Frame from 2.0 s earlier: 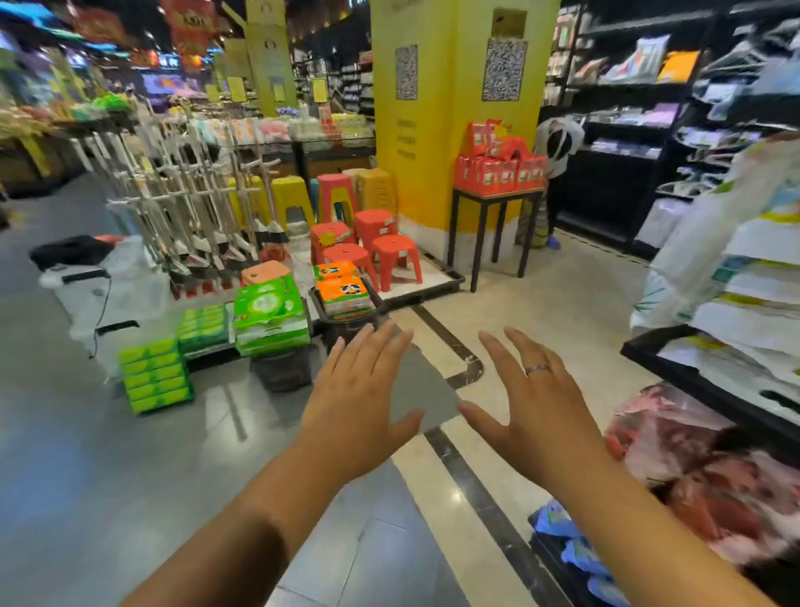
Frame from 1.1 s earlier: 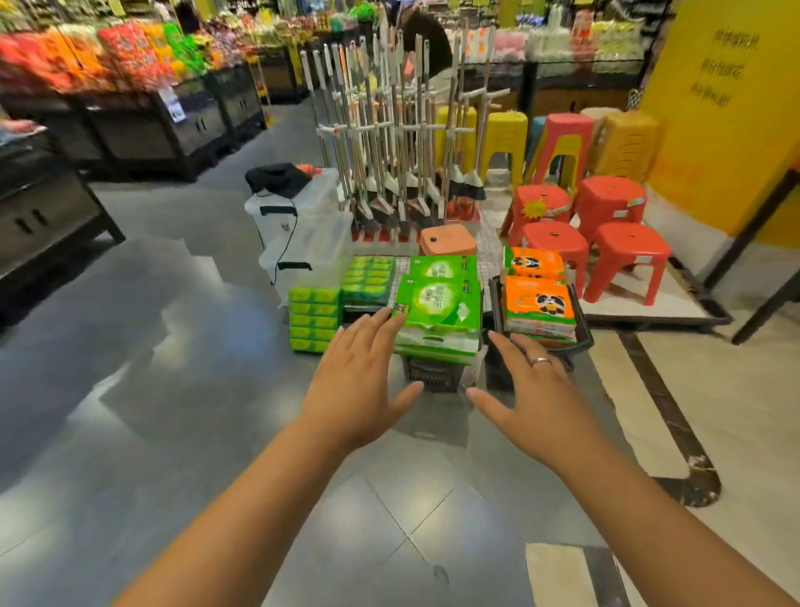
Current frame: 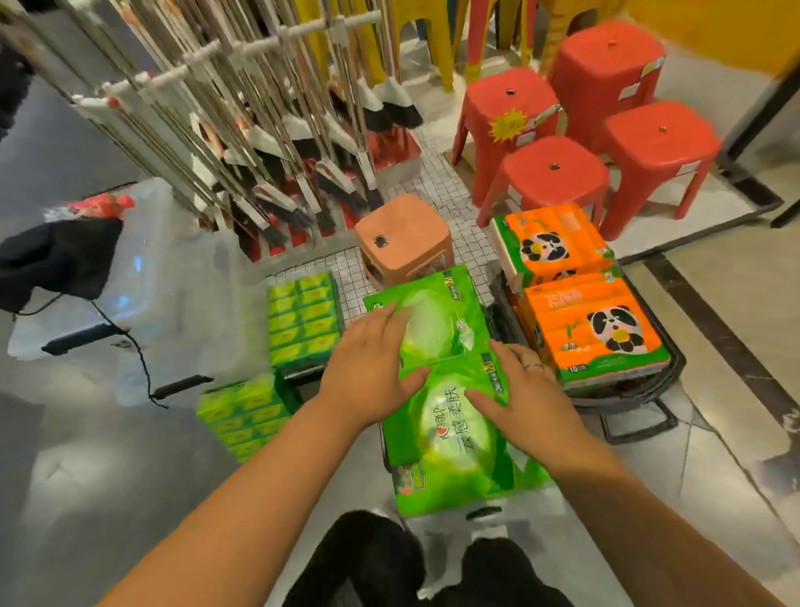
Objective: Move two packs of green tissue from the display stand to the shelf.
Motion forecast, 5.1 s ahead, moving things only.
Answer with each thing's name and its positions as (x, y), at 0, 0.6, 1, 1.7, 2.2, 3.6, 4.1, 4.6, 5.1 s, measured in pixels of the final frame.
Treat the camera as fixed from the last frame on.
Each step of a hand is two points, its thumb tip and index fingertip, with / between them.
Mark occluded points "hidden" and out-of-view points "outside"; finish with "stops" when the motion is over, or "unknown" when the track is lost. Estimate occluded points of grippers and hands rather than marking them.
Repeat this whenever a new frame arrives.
black basket of green tissue packs: (448, 394) (448, 394) (448, 394) (437, 406) (443, 444) (427, 455) (431, 443) (417, 457) (411, 495)
left hand: (430, 364)/(406, 305) (421, 291)/(449, 263) (426, 333)/(463, 316) (435, 331)/(476, 318) (401, 378)/(421, 355) (434, 397)/(462, 384) (434, 392)/(452, 392) (427, 399)/(452, 388) (427, 427)/(467, 413)
right hand: (468, 385)/(494, 333) (431, 344)/(477, 328) (390, 385)/(440, 395) (403, 406)/(453, 429) (431, 468)/(491, 475) (405, 482)/(429, 541) (403, 485)/(425, 538) (388, 492)/(414, 542) (364, 537)/outside

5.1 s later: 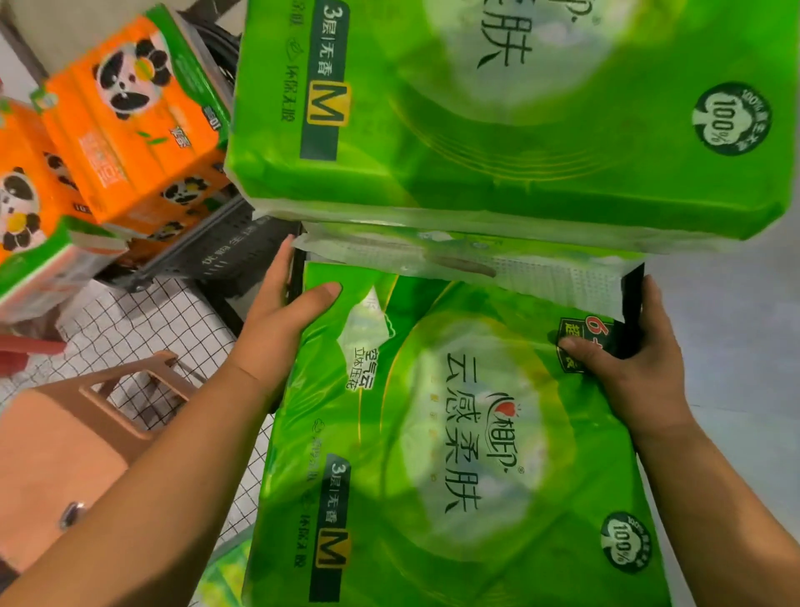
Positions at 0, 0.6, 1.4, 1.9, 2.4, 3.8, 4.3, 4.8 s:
black basket of green tissue packs: (469, 294) (683, 157) outside outside outside outside outside outside
left hand: (344, 281)/(304, 229) outside unknown

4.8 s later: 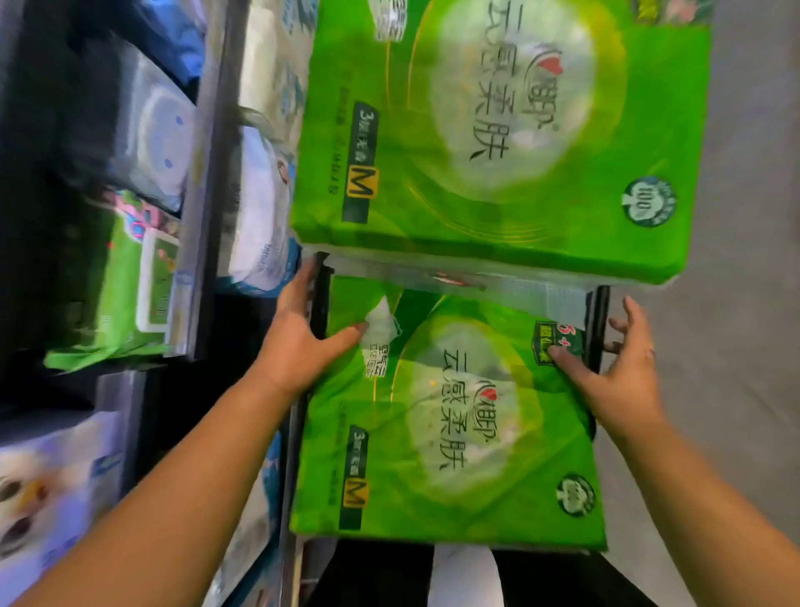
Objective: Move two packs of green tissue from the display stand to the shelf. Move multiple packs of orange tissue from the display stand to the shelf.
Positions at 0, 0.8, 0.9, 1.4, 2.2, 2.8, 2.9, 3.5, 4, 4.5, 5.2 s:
black basket of green tissue packs: (469, 288) (442, 248) stops

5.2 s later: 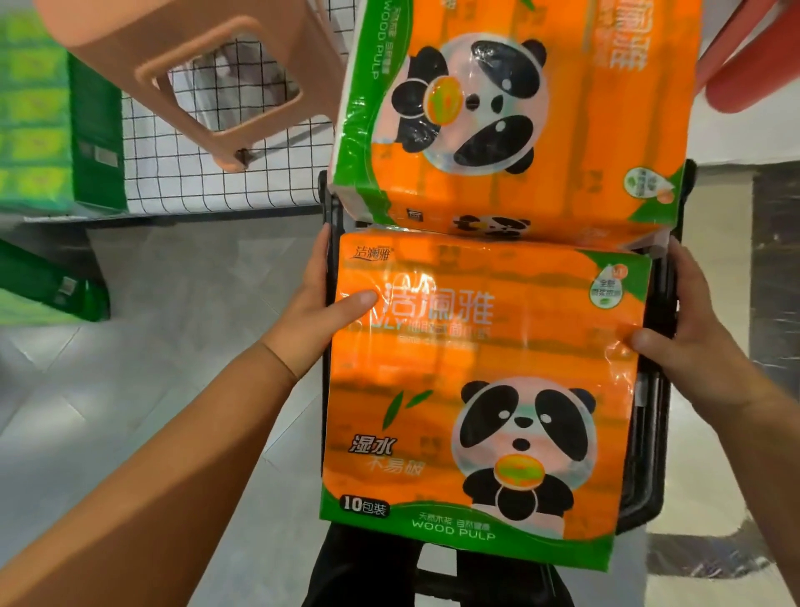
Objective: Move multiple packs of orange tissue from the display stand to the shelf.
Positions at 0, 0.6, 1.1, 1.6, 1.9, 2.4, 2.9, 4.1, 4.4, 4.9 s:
black basket of orange tissue packs: (500, 244) (480, 253) (600, 226) hidden hidden hidden hidden hidden outside outside
orange panda tissue pack: (481, 394) (472, 412) (584, 553) hidden hidden hidden hidden hidden hidden outside
left hand: (382, 295)/(335, 221) (389, 318)/(353, 225) (475, 311)/(388, 82) unknown
right hand: (626, 327)/(642, 234) (633, 357)/(668, 266) outside unknown

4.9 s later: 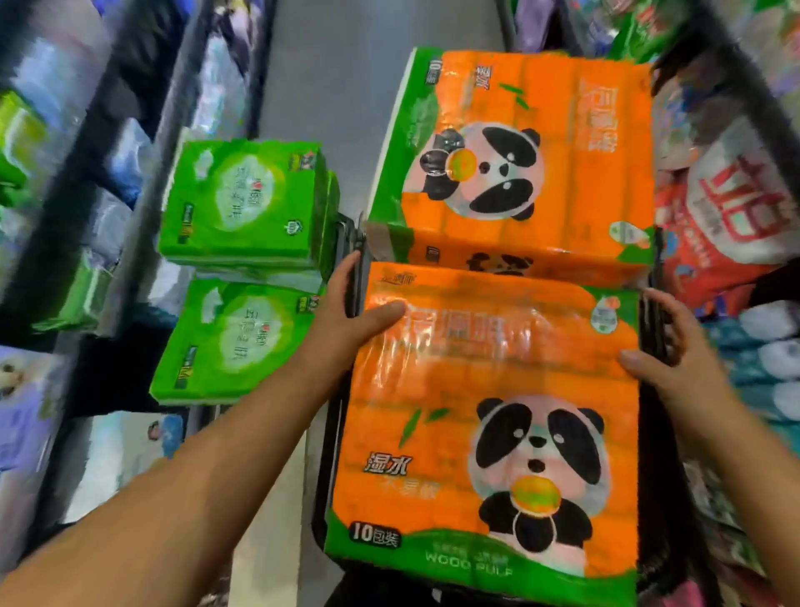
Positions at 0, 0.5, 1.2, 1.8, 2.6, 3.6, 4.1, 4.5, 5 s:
black basket of orange tissue packs: (502, 275) (455, 229) (433, 244) (435, 239) (435, 239) (435, 239) (435, 239) hidden hidden
orange panda tissue pack: (494, 426) (454, 288) (435, 298) (424, 277) (433, 290) (228, 235) hidden hidden hidden
left hand: (409, 308)/(366, 250) (402, 244)/(375, 227) (394, 255)/(362, 242) (370, 235)/(336, 205) (407, 296)/(386, 273) (214, 274)/(131, 241) outside unknown
right hand: (617, 357)/(645, 285) (504, 262)/(516, 228) (476, 268)/(505, 240) (421, 245)/(433, 205) (453, 295)/(490, 273) (302, 237)/(338, 156) outside outside unknown

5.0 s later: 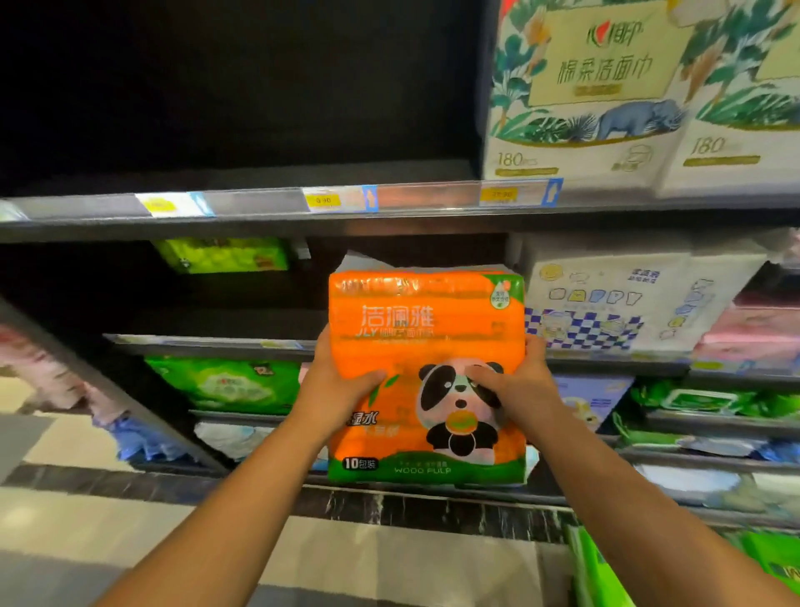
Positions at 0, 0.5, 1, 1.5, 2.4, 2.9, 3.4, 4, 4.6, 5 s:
orange panda tissue pack: (428, 373) (386, 297) (400, 266) (420, 279) (423, 262) (424, 235) (438, 220) (439, 216) (444, 207) (441, 217)
left hand: (398, 367)/(353, 317) (321, 274)/(315, 296) (345, 270)/(335, 282) (383, 297)/(355, 267) (382, 288)/(368, 273) unknown
right hand: (470, 361)/(510, 332) (445, 287)/(476, 282) (466, 279)/(486, 263) (446, 289)/(486, 268) (452, 288)/(477, 280) (458, 269)/(482, 262) (471, 261)/(488, 250) (462, 268)/(474, 255) (445, 277)/(448, 245) (440, 290)/(448, 260)

